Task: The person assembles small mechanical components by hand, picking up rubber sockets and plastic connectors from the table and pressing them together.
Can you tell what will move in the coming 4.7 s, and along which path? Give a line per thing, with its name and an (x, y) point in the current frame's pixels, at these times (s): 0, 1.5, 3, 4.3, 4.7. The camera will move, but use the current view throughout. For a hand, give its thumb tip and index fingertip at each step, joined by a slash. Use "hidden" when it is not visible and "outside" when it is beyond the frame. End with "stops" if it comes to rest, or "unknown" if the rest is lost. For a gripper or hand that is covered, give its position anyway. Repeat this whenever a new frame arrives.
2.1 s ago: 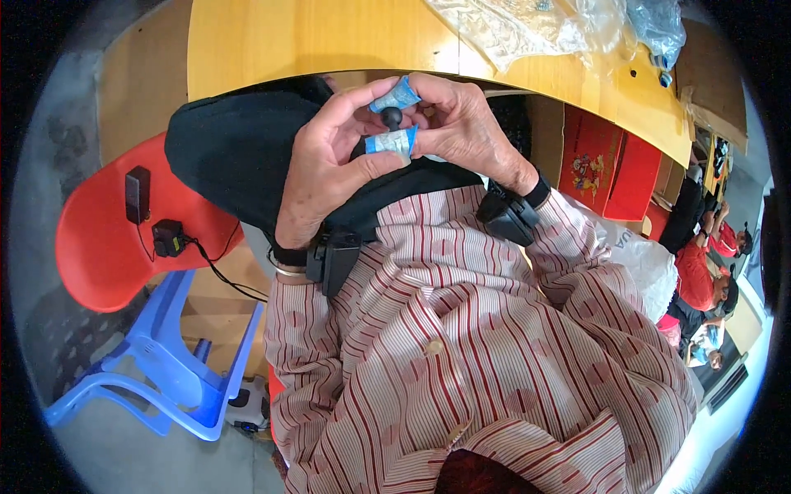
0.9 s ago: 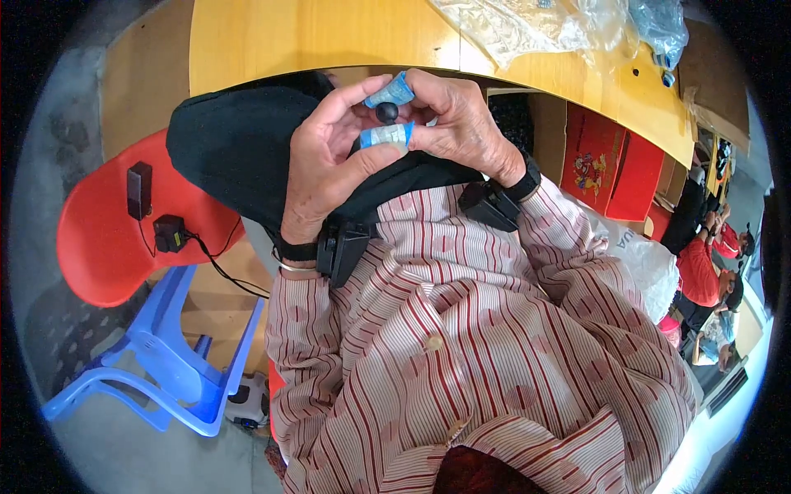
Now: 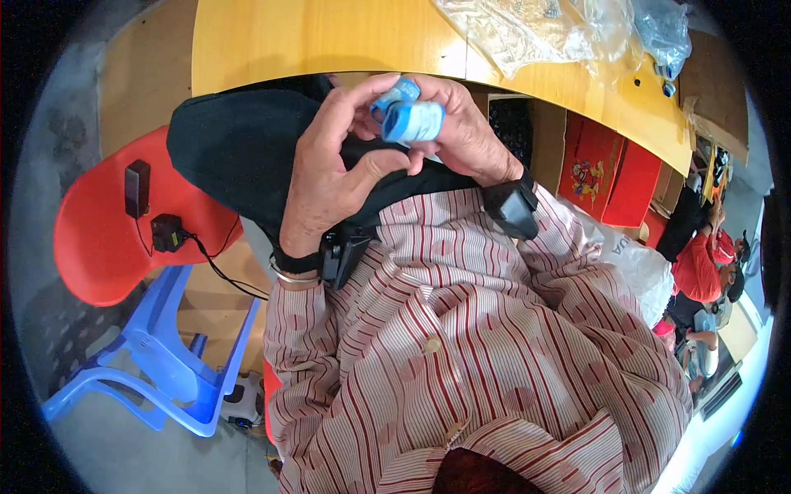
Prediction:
left hand: (399, 141)/(389, 88) (368, 152)/(380, 133) (375, 137)/(367, 111) (350, 123)/(361, 94) (338, 141)/(349, 113)
right hand: (400, 120)/(373, 106) (396, 164)/(366, 149) (412, 106)/(377, 133) (380, 101)/(362, 113) (355, 121)/(348, 134)

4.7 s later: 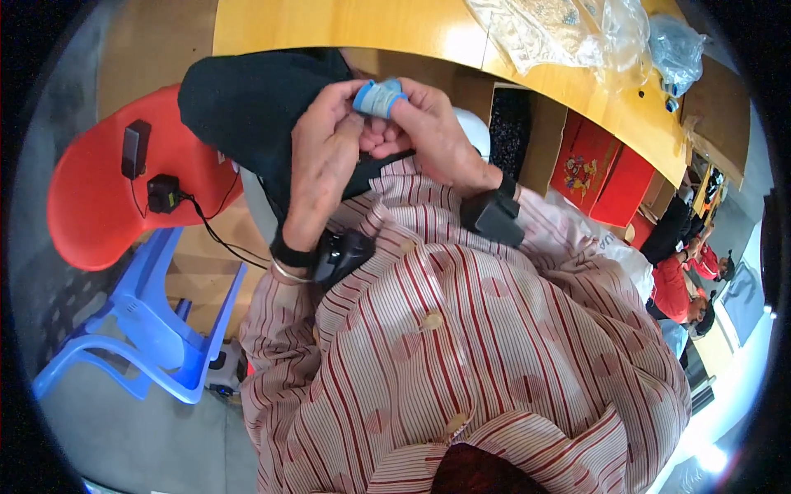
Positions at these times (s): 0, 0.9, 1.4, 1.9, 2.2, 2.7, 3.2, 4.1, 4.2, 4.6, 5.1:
black ring-shaped rubber socket: (374, 114) (365, 139) (334, 143) (300, 148) (279, 153) (228, 175) (187, 170) (208, 145) (211, 145) hidden hidden
left hand: (355, 112)/(368, 86) (318, 128)/(329, 107) (363, 156)/(366, 132) (358, 152)/(356, 135) (294, 154)/(278, 142) (236, 174)/(219, 169) (197, 170)/(178, 165) (209, 147)/(197, 141) (213, 146)/(198, 140) (223, 151)/(203, 143) (234, 165)/(210, 154)
right hand: (376, 94)/(366, 106) (379, 96)/(364, 103) (379, 100)/(368, 111) (417, 97)/(406, 101) (430, 101)/(423, 105) (445, 114)/(438, 105) (440, 117)/(432, 108) (414, 161)/(413, 145) (398, 152)/(388, 136) outside (183, 21)/(163, 35)

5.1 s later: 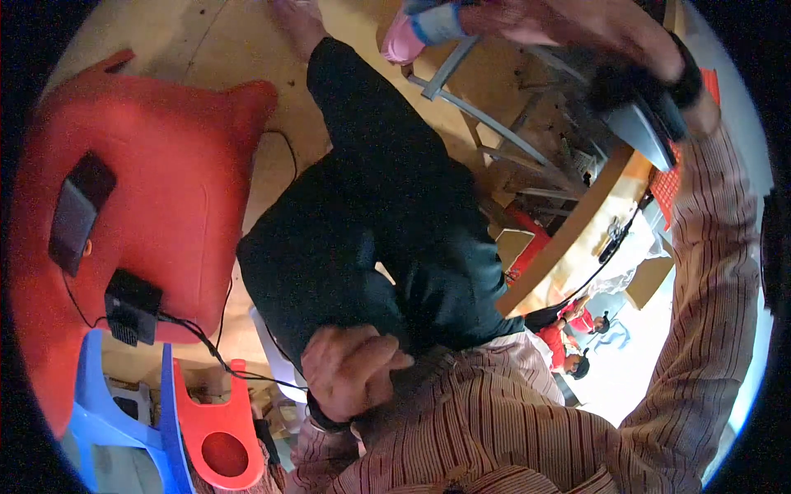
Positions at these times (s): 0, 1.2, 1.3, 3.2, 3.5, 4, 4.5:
black ring-shaped rubber socket: hidden (618, 272) (618, 272) hidden hidden hidden (612, 243)
left hand: (400, 348)/(385, 341) (595, 271)/(609, 263) (596, 265)/(611, 259) outside outside outside outside
right hand: (494, 56)/outside (604, 288)/(612, 270) (605, 283)/(614, 268) outside/(291, 2) outside (565, 236)/(569, 211) (598, 250)/(606, 238)

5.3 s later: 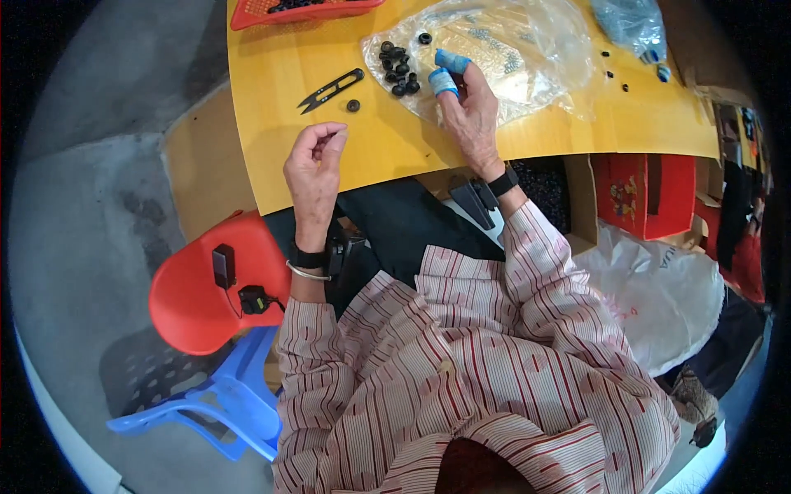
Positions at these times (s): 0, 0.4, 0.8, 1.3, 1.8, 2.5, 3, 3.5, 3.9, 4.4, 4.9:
black ring-shaped rubber socket: (353, 106) (353, 106) (347, 104) (363, 121) (368, 160) (323, 165) (330, 171) (351, 171) (352, 172) (368, 183) (359, 168)
small black plastic connector: hidden hidden hidden hidden hidden (302, 177) (307, 185) (325, 183) (326, 185) (336, 190) (347, 164)
left hand: (341, 135)/(339, 131) (326, 116)/(320, 126) (351, 111)/(333, 115) (366, 128)/(352, 120) (377, 163)/(359, 152) (333, 163)/(318, 159) (336, 171)/(325, 168) (355, 172)/(343, 167) (358, 173)/(344, 168) (377, 185)/(363, 174) (374, 165)/(373, 154)
right hand: (440, 78)/(442, 62) (426, 87)/(426, 69) (420, 99)/(422, 76) (419, 94)/(416, 72) (396, 146)/(383, 113) (431, 189)/(416, 164) (417, 206)/(400, 182) (488, 73)/(473, 47) (486, 78)/(470, 54) (470, 111)/(456, 71) (397, 171)/(382, 136)

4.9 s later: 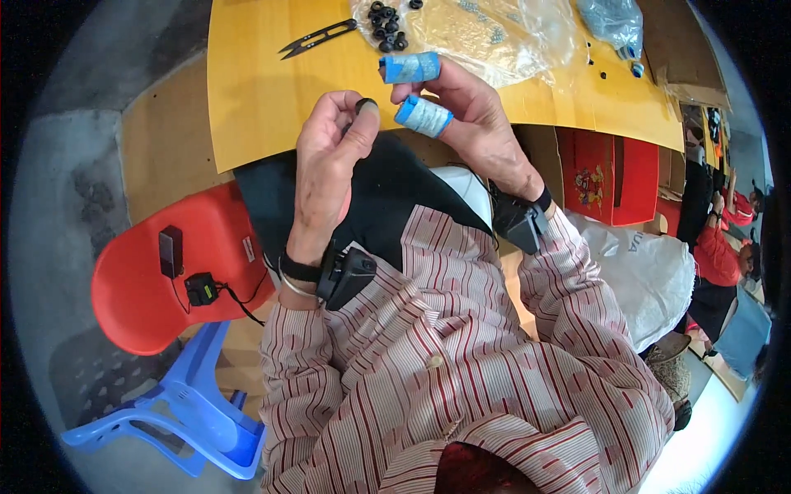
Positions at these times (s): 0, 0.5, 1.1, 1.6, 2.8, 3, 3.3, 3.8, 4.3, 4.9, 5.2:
black ring-shaped rubber socket: (366, 106) (363, 83) (355, 93) (360, 97) (389, 98) (394, 102) (389, 102) (388, 101) (354, 109) (326, 87) (339, 83)
small black plastic connector: (336, 118) (347, 99) (339, 107) (343, 109) hidden hidden hidden hidden hidden hidden hidden
left hand: (375, 112)/(372, 104) (372, 86)/(355, 82) (362, 95)/(348, 91) (367, 99)/(353, 92) (391, 107)/(369, 95) (389, 108)/(371, 97) (387, 109)/(374, 97) (388, 107)/(373, 94) (366, 115)/(354, 109) (322, 86)/(318, 86) (341, 82)/(339, 81)
right hand: (406, 115)/(393, 77) (468, 34)/(461, 14) (490, 34)/(481, 17) (476, 36)/(456, 16) (418, 101)/(399, 78) (416, 111)/(385, 84) (421, 108)/(371, 81) (446, 118)/(410, 92) (424, 127)/(408, 86) (342, 149)/(357, 84) (355, 142)/(366, 76)

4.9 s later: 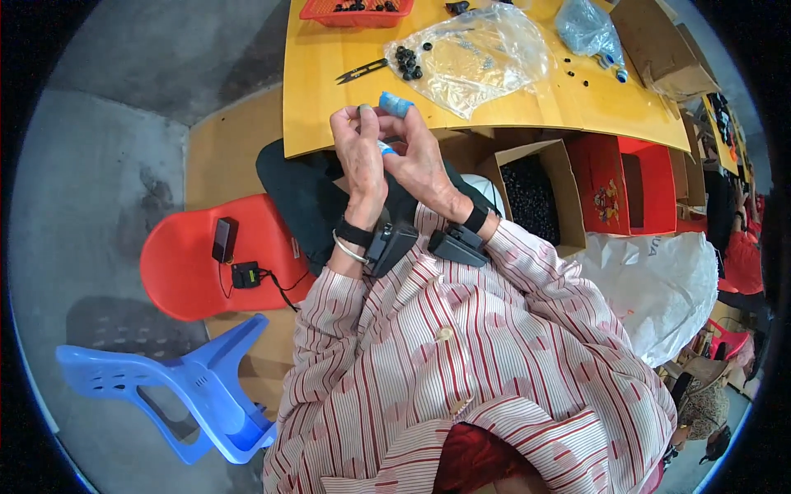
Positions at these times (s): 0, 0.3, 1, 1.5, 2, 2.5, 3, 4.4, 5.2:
black ring-shaped rubber socket: (365, 109) (373, 104) (386, 102) (369, 102) (376, 115) (366, 125) (371, 127) (405, 154) (409, 158)
small black plastic connector: hidden hidden hidden (394, 118) (385, 128) (377, 137) (384, 145) (420, 147) (419, 155)
left hand: (362, 106)/(359, 109) (374, 102)/(374, 105) (386, 102)/(389, 103) (369, 105)/(366, 104) (382, 120)/(368, 111) (364, 132)/(360, 122) (374, 134)/(365, 124) (404, 161)/(403, 147) (409, 166)/(406, 153)
right hand: (375, 149)/(385, 104) (384, 145)/(391, 98) (395, 141)/(398, 101) (403, 132)/(408, 93) (399, 143)/(399, 103) (412, 140)/(401, 124) (405, 158)/(396, 134) (434, 156)/(426, 145) (433, 168)/(426, 153)

